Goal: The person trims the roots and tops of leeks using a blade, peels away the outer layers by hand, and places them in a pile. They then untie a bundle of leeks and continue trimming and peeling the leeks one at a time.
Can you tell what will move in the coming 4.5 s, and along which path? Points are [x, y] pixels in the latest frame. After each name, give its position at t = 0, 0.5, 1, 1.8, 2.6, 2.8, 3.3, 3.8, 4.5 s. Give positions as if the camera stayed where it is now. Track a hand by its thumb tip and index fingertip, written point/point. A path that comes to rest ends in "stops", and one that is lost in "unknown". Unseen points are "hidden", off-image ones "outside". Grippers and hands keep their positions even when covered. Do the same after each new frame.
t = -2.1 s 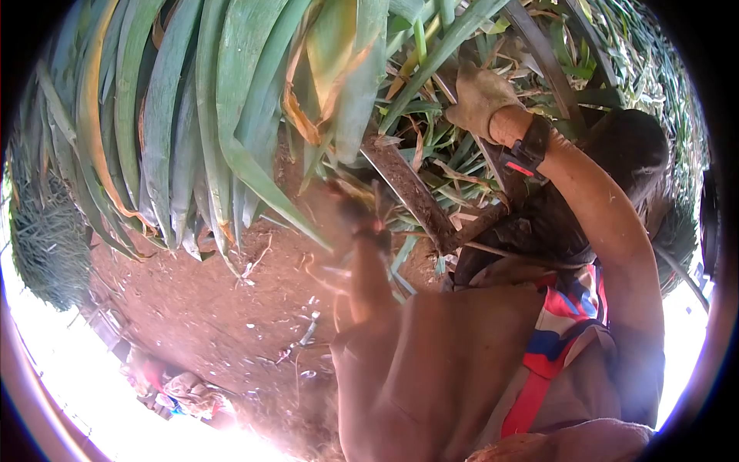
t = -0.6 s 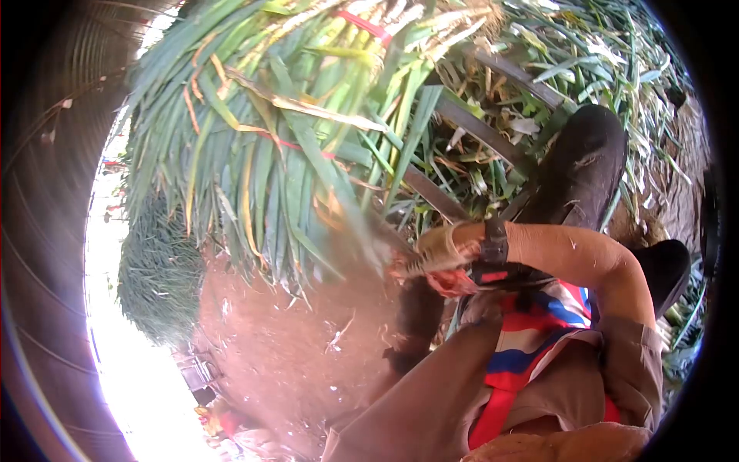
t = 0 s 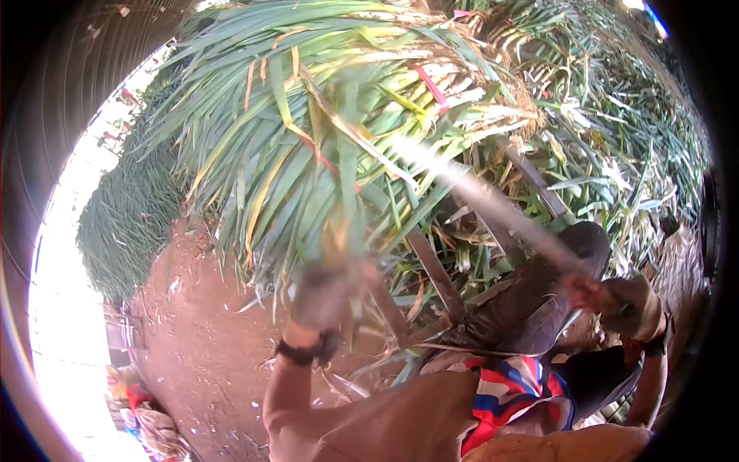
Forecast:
long knife with red-wrapped handle: [514, 222] [465, 140] [425, 145] [550, 136] [497, 183] [481, 168] [444, 216] [558, 207] [567, 215]
red plastic tie string: [320, 157] [321, 163] [327, 186] [454, 238] [443, 165] [427, 145] [428, 131] [465, 151] [275, 269]
red plastic tie string: [431, 87] [431, 87] [431, 87] [431, 87] [431, 87] [435, 94] [436, 112] [403, 70] [188, 248]
left hand: [362, 283]/[367, 269] [295, 167]/[305, 152] [338, 187]/[338, 189] [531, 320]/[530, 323] [427, 75]/[440, 59] [421, 77]/[435, 64] [425, 71]/[423, 69] [404, 69]/[407, 66] [147, 287]/[142, 283]
right hand: [595, 308]/[591, 287] [581, 193]/[569, 172] [502, 132]/[500, 128] [535, 206]/[539, 203] [495, 272]/[497, 265] [469, 243]/[470, 240] [430, 292]/[434, 280] [519, 266]/[524, 264] [529, 262]/[533, 258]

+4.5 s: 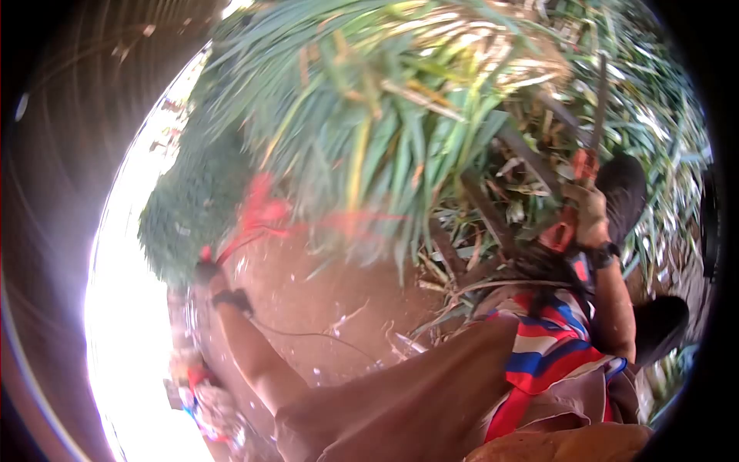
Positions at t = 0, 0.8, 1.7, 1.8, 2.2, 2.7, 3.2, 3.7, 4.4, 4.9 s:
long knife with red-wrapped handle: [593, 141] [381, 242] hidden hidden hidden hidden hidden hidden hidden hidden
red plastic tie string: [341, 222] [258, 288] hidden hidden hidden hidden hidden hidden hidden hidden
air nozzle on a hose: hidden hidden hidden hidden hidden [629, 268] [654, 252] [661, 228] [585, 174] [553, 198]
small bunch of leeks: hidden hidden hidden hidden [481, 52] [529, 107] [551, 150] [549, 163] [576, 154] [595, 156]
left hand: [220, 246]/[214, 244] [444, 247]/[446, 236] [452, 62]/[435, 49] [454, 56]/[431, 40] [473, 60]/[444, 36] [529, 118]/[509, 100] [567, 145]/[555, 123] [521, 200]/[510, 166] [547, 203]/[546, 208] [532, 207]/[524, 200]
right hand: [567, 189]/[570, 185] [465, 282]/[464, 255] [587, 296]/[588, 292] [582, 299]/[583, 295] [578, 297]/[578, 294] [633, 279]/[636, 274] [635, 269]/[641, 260] [637, 262]/[645, 252] [568, 218]/[577, 200] [530, 227]/[531, 220]

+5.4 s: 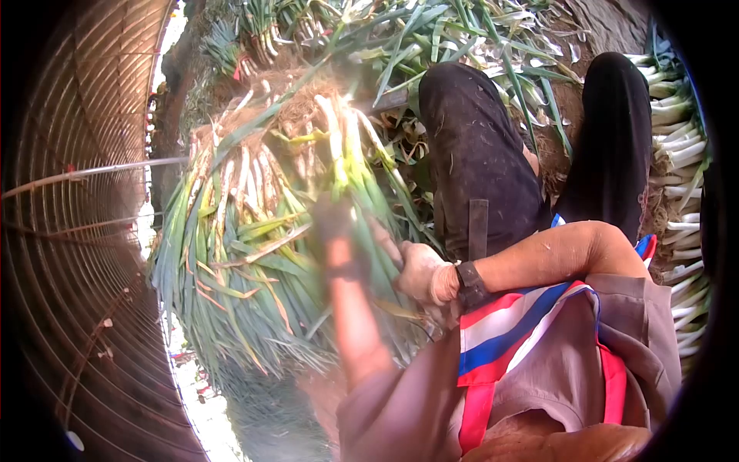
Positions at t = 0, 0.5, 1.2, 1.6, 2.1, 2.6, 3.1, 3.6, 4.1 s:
air nozzle on a hose: [385, 240] [386, 206] [369, 205] [366, 203] [387, 189] [414, 188] [411, 191] [408, 196] [410, 212]
small bunch of leeks: [360, 185] [360, 185] [360, 185] [360, 185] [360, 185] [364, 173] [364, 169] [363, 177] [366, 179]
leek with long white stalk: [323, 202] [349, 186] [350, 221] [342, 232] [339, 242] [333, 221] stops
left hand: [343, 196]/[337, 196] [369, 205]/[374, 202] [366, 258]/[376, 251] [358, 264]/[369, 257] [340, 267]/[338, 253] [412, 187]/[405, 185] [396, 182]/[401, 184] [397, 254]/[405, 250] [399, 219]/[403, 213]
right hand: [401, 285]/[403, 270] [399, 254]/[402, 241] [381, 250]/[384, 238] [376, 244]/[382, 234] [394, 239]/[400, 225] [419, 240]/[423, 228] [420, 241]/[423, 228] [415, 244]/[418, 236] [426, 261]/[430, 251]

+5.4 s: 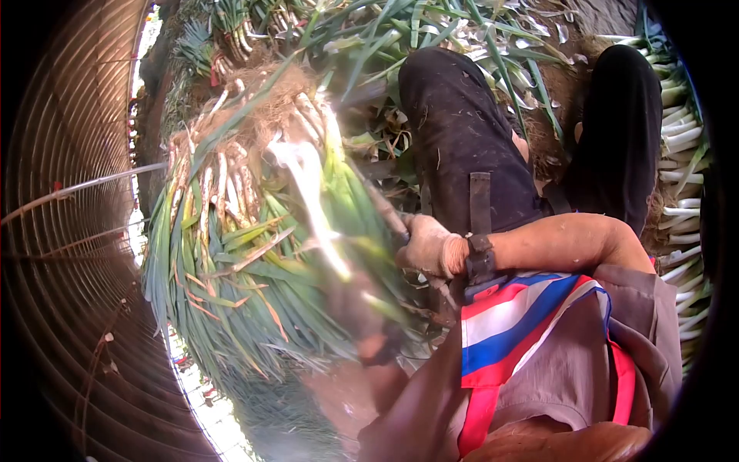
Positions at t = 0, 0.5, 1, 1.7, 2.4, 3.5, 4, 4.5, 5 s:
air nozzle on a hose: [387, 211] [379, 210] [350, 147] [376, 226] [384, 221] [397, 169] [384, 187] [375, 158] [368, 159]
small bunch of leeks: [343, 191] [343, 182] [337, 163] [340, 172] [340, 180] [390, 165] [392, 158] stops
leek with long white stalk: [327, 245] [329, 199] [332, 187] [321, 201] [327, 201] [363, 186] [363, 177] [372, 182] [364, 176]
left hand: [352, 276]/[343, 264] [329, 205]/[294, 198] [340, 200]/[301, 195] [327, 232]/[309, 206] [332, 220]/[314, 190] [397, 194]/[387, 172] [370, 186]/[365, 176] [379, 200]/[378, 191] [371, 216]/[368, 205]
right hand: [404, 256]/[402, 245] [392, 251]/[392, 238] [352, 183]/[363, 179] [396, 269]/[396, 255] [398, 269]/[405, 249] [401, 226]/[406, 199] [394, 243]/[395, 229] [381, 200]/[388, 192] [379, 208]/[381, 194]

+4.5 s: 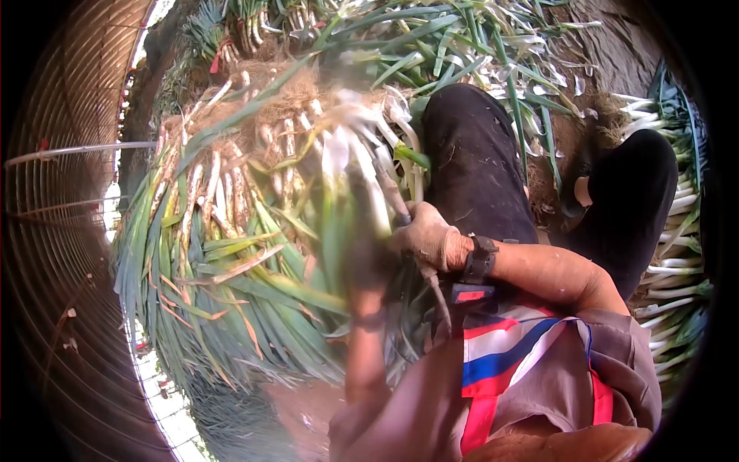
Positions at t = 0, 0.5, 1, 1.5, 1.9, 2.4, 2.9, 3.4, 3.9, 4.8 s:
air nozzle on a hose: [393, 194] [384, 193] [395, 207] [399, 147] [384, 248] [384, 263] [388, 239] [400, 211] [390, 234] [362, 199]
leek with long white stalk: [379, 214] [366, 204] [375, 215] [392, 199] [394, 230] stops
leek with loose yellow-tipped leaf: hidden hidden [336, 190] [337, 194] [337, 199] [336, 198] [348, 196] [345, 202] [355, 209] [352, 208]
left hand: [384, 235]/[383, 225] [370, 247]/[367, 234] [379, 245]/[375, 236] [405, 249]/[395, 240] [356, 232]/[320, 220] [340, 225]/[336, 219] [251, 117]/[292, 97] [349, 221]/[343, 217] [369, 243]/[362, 246] [361, 241]/[357, 241]
right hand: [392, 240]/[399, 231] [388, 247]/[390, 232] [397, 269]/[402, 253] [383, 210]/[390, 191] [393, 294]/[400, 276] [401, 315]/[405, 296] [397, 285]/[401, 272] [389, 250]/[391, 236] [392, 279]/[400, 274] [382, 243]/[368, 239]

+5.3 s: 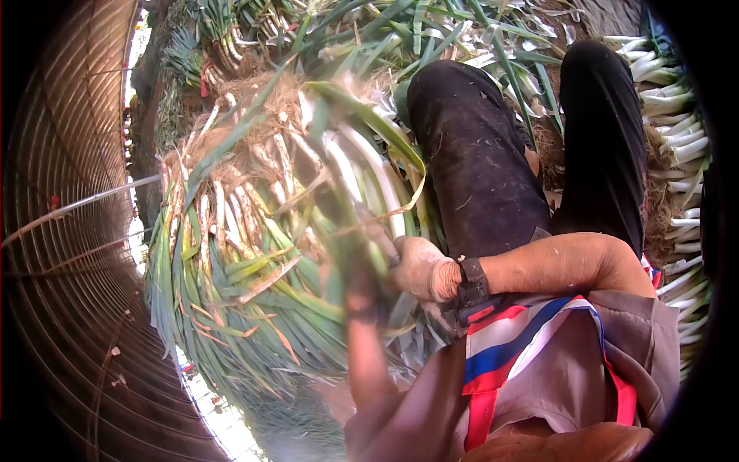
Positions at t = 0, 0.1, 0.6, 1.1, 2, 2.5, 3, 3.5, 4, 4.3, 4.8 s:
air nozzle on a hose: [376, 234] [376, 230] [375, 195] [397, 210] [383, 264] [385, 276] [385, 263] [387, 257] [374, 258] [376, 252] [343, 201]
leek with loose yellow-tipped leaf: [356, 202] [355, 203] [363, 206] [378, 165] [380, 214] stops
slender leek with pale green stalk: hidden hidden hidden [334, 218] [334, 218] [334, 218] [334, 218] [346, 217] [328, 231] [340, 243] [332, 237]
left hand: [374, 237]/[372, 237] [373, 236]/[371, 236] [376, 244]/[376, 243] [386, 200]/[386, 199] [333, 219]/[332, 221] [345, 217]/[341, 219] [359, 218]/[353, 220] [369, 230]/[362, 230] [355, 231]/[347, 240] [374, 240]/[367, 244] [369, 241]/[365, 243]
right hand: [392, 274]/[396, 259] [390, 265]/[393, 250] [385, 245]/[390, 229] [403, 260]/[413, 239] [398, 316]/[402, 298] [397, 327]/[403, 314] [400, 314]/[402, 300] [400, 310]/[409, 292] [394, 308]/[399, 289] [388, 295]/[394, 277] [355, 242]/[361, 233]

